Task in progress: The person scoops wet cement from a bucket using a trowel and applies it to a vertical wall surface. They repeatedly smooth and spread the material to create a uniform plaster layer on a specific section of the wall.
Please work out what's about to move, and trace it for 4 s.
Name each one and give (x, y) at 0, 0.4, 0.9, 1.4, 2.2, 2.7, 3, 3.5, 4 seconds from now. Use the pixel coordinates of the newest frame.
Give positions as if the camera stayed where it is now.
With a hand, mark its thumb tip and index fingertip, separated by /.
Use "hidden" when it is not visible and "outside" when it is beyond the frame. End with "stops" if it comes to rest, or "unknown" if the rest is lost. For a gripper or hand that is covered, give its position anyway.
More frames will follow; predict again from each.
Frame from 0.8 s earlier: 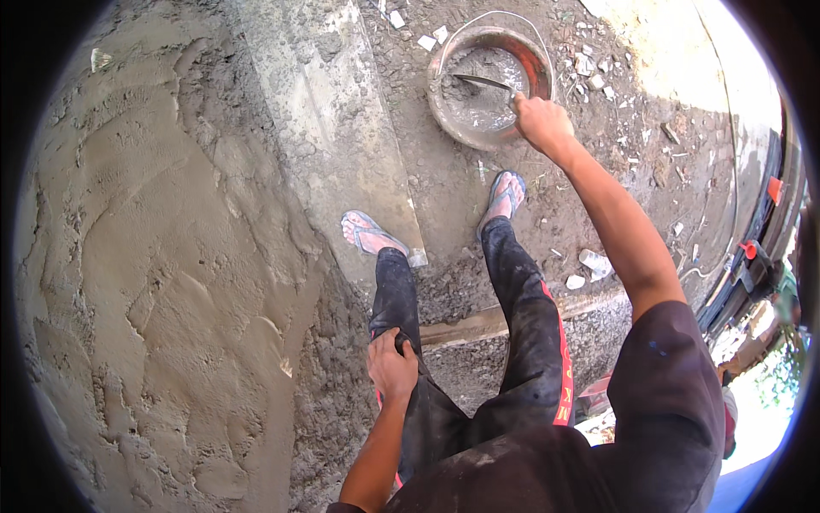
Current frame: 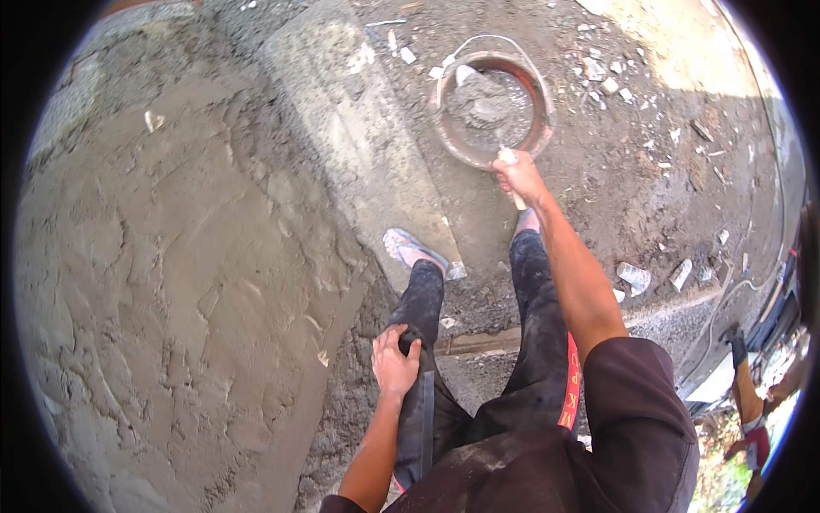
metal trowel with pale handle: (493, 128) (434, 112) (467, 137) (519, 116) (508, 130) (478, 138) (483, 144) (481, 130) (266, 207)
left hand: (417, 342)/(404, 327) (389, 333)/(376, 321) (388, 335)/(378, 323) (407, 332)/(396, 319) (402, 325)/(395, 312) (389, 326)/(382, 314) (388, 325)/(382, 313) (385, 317)/(379, 305) (376, 324)/(370, 313)
right hand: (491, 166)/(500, 170) (417, 146)/(427, 146) (480, 184)/(495, 171) (527, 155)/(538, 148) (510, 169)/(522, 166) (469, 163)/(475, 168) (479, 176)/(485, 178) (475, 161)/(480, 161) (278, 244)/(282, 229)

